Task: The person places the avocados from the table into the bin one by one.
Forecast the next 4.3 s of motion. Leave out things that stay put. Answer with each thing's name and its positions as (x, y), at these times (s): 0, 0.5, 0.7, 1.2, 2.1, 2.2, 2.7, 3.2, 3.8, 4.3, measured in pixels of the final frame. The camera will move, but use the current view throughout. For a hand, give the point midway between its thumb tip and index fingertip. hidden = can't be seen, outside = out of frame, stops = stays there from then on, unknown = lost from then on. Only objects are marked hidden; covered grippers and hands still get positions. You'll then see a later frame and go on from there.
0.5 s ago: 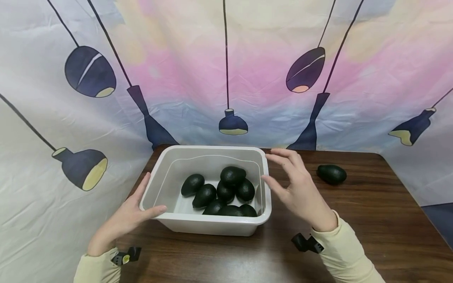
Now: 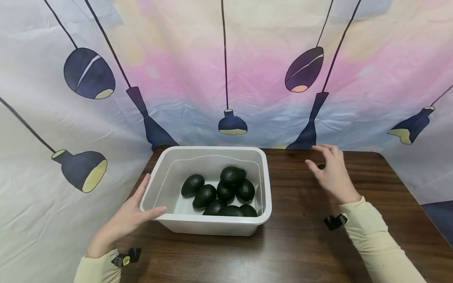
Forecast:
dark green avocado: (330, 173) (330, 173) (330, 171) (330, 170) (331, 163) (331, 161) (326, 151) (304, 148) (271, 162) (255, 173)
right hand: (305, 155) (326, 163) (326, 164) (325, 167) (327, 160) (326, 158) (319, 148) (296, 146) (263, 161) (245, 171)

